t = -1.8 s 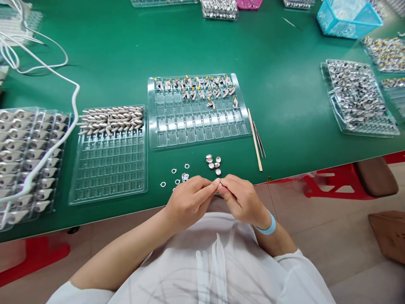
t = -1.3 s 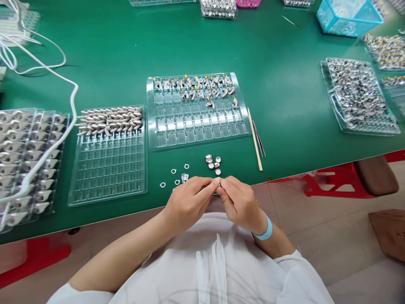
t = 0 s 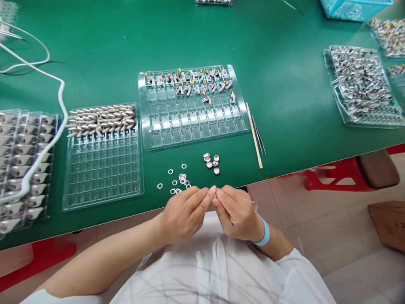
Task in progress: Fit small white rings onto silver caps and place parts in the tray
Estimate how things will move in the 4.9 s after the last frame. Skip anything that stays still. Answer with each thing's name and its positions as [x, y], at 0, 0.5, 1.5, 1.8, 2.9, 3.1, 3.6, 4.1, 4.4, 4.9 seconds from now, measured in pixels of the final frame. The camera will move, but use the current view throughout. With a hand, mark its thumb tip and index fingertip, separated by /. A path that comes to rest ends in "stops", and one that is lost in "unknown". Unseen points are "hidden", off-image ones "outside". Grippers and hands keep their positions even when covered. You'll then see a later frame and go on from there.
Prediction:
left hand: [204, 202]/[221, 193] [203, 195]/[218, 181] [215, 198]/[214, 199] [215, 198]/[213, 202] [215, 192]/[212, 204] [216, 194]/[214, 204] [217, 199]/[215, 207] [211, 204]/[222, 192] [210, 202]/[221, 198] [212, 201]/[221, 200]
right hand: [218, 202]/[211, 199] [216, 195]/[210, 190] [219, 203]/[213, 187] [218, 204]/[213, 190] [217, 201]/[211, 190] [220, 201]/[213, 191] [218, 206]/[210, 193] [221, 205]/[216, 197] [219, 202]/[215, 195] [220, 201]/[213, 193]

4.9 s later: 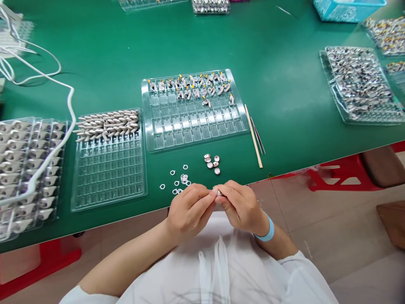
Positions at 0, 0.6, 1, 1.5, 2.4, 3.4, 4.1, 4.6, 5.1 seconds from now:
silver earbud shell: [219, 193] [218, 203] [217, 206] [217, 208] [218, 206] [220, 207] [221, 206] [222, 208] [219, 204]
left hand: [212, 199]/[221, 199] [221, 216]/[229, 190] [220, 223]/[228, 192] [220, 222]/[229, 194] [219, 204]/[223, 194] [219, 216]/[229, 195] [213, 209]/[225, 196] [218, 211]/[225, 197] [217, 219]/[226, 191]
right hand: [220, 200]/[213, 192] [220, 210]/[215, 203] [220, 215]/[216, 209] [220, 215]/[216, 211] [218, 213]/[213, 201] [222, 215]/[216, 206] [223, 214]/[218, 206] [223, 216]/[219, 209] [220, 213]/[217, 203]

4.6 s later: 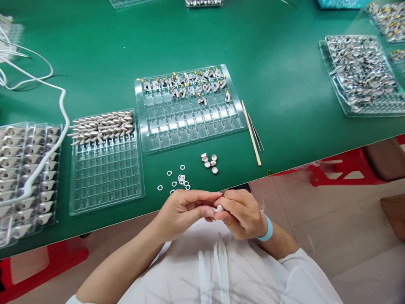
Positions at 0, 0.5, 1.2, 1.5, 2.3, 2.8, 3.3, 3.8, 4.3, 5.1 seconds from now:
silver earbud shell: [219, 209] [216, 204] [215, 200] [215, 197] [213, 187] [218, 185] [215, 183] [219, 181] [220, 182] [234, 179]
left hand: [215, 211]/[222, 197] [214, 220]/[223, 191] [212, 204]/[224, 187] [210, 201]/[223, 185] [210, 194]/[218, 177] [211, 188]/[221, 181] [216, 186]/[217, 182] [219, 183]/[221, 186] [218, 187]/[221, 185] [233, 182]/[235, 180]
right hand: [220, 217]/[215, 210] [217, 213]/[213, 204] [217, 206]/[212, 201] [216, 203]/[211, 199] [214, 191]/[209, 190] [217, 190]/[214, 184] [220, 196]/[220, 173] [225, 186]/[219, 175] [223, 185]/[218, 179] [242, 182]/[234, 176]

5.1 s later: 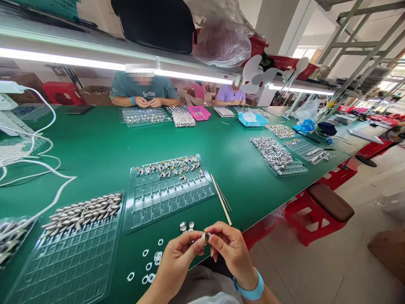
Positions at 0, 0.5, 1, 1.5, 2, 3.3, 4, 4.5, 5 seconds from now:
silver earbud shell: [206, 236] [206, 231] [206, 232] [203, 239] [204, 240] [199, 244] [196, 247] stops
left hand: [205, 240]/[208, 239] [203, 236]/[206, 235] [202, 235]/[206, 235] [196, 245]/[202, 235] [195, 249]/[202, 239] [197, 251]/[200, 244] [193, 255]/[196, 241] [193, 258]/[197, 242] [194, 258]/[198, 245]
right hand: [211, 236]/[206, 233] [212, 233]/[206, 226] [212, 232]/[206, 224] [209, 239]/[205, 232] [208, 241]/[205, 234] [203, 249]/[200, 239] [202, 254]/[198, 244] [204, 257]/[199, 252] [205, 259]/[199, 254]

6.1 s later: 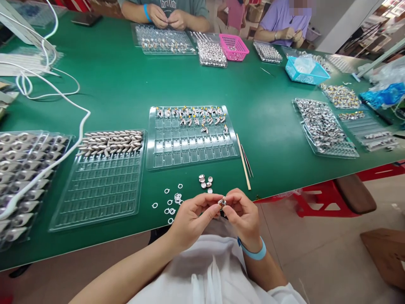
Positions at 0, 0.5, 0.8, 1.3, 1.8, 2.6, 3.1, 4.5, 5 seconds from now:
silver earbud shell: [222, 203] [263, 172] [268, 167] stops
silver earbud shell with yellow tab: [226, 128] [226, 128] [226, 128] [226, 128] [224, 130] [219, 204] [234, 202] [211, 209] [206, 209]
left hand: [221, 206]/[224, 200] [210, 203]/[214, 192] [190, 194]/[194, 184] [185, 196]/[192, 189] [184, 198]/[190, 191] [213, 214]/[214, 207] [227, 207]/[237, 201] [204, 210]/[208, 211] [197, 208]/[199, 213]
right hand: [227, 207]/[225, 204] [264, 174]/[265, 173] [268, 170]/[272, 165] [228, 130]/[230, 127] [221, 123]/[226, 121] [220, 210]/[221, 203] [236, 211]/[235, 195] [216, 209]/[217, 212] [211, 209]/[211, 212]

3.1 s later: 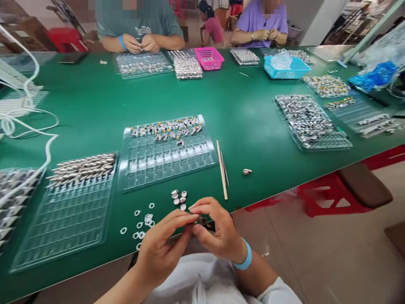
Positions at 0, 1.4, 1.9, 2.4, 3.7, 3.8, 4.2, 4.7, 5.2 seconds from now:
silver earbud shell with yellow tab: [199, 220] [178, 230] [173, 231] [169, 236] [194, 220] [195, 218] [176, 230] [174, 229] [172, 230]
small round silver cap: [177, 202] [177, 202] [177, 202] [177, 202] [176, 203] [174, 205] [173, 209] [171, 214] [170, 220]
left hand: [190, 228]/[198, 220] [166, 233]/[171, 234] [160, 231]/[162, 238] [157, 235]/[158, 242] [174, 206]/[176, 207] [172, 210]/[174, 211] [169, 224]/[173, 221] [169, 222]/[172, 219] [166, 224]/[172, 217]
right hand: [198, 231]/[194, 214] [182, 230]/[181, 234] [177, 230]/[176, 234] [168, 233]/[170, 239] [195, 216]/[194, 222] [195, 215]/[194, 222] [180, 231]/[172, 235] [178, 231]/[172, 234] [176, 232]/[171, 235]

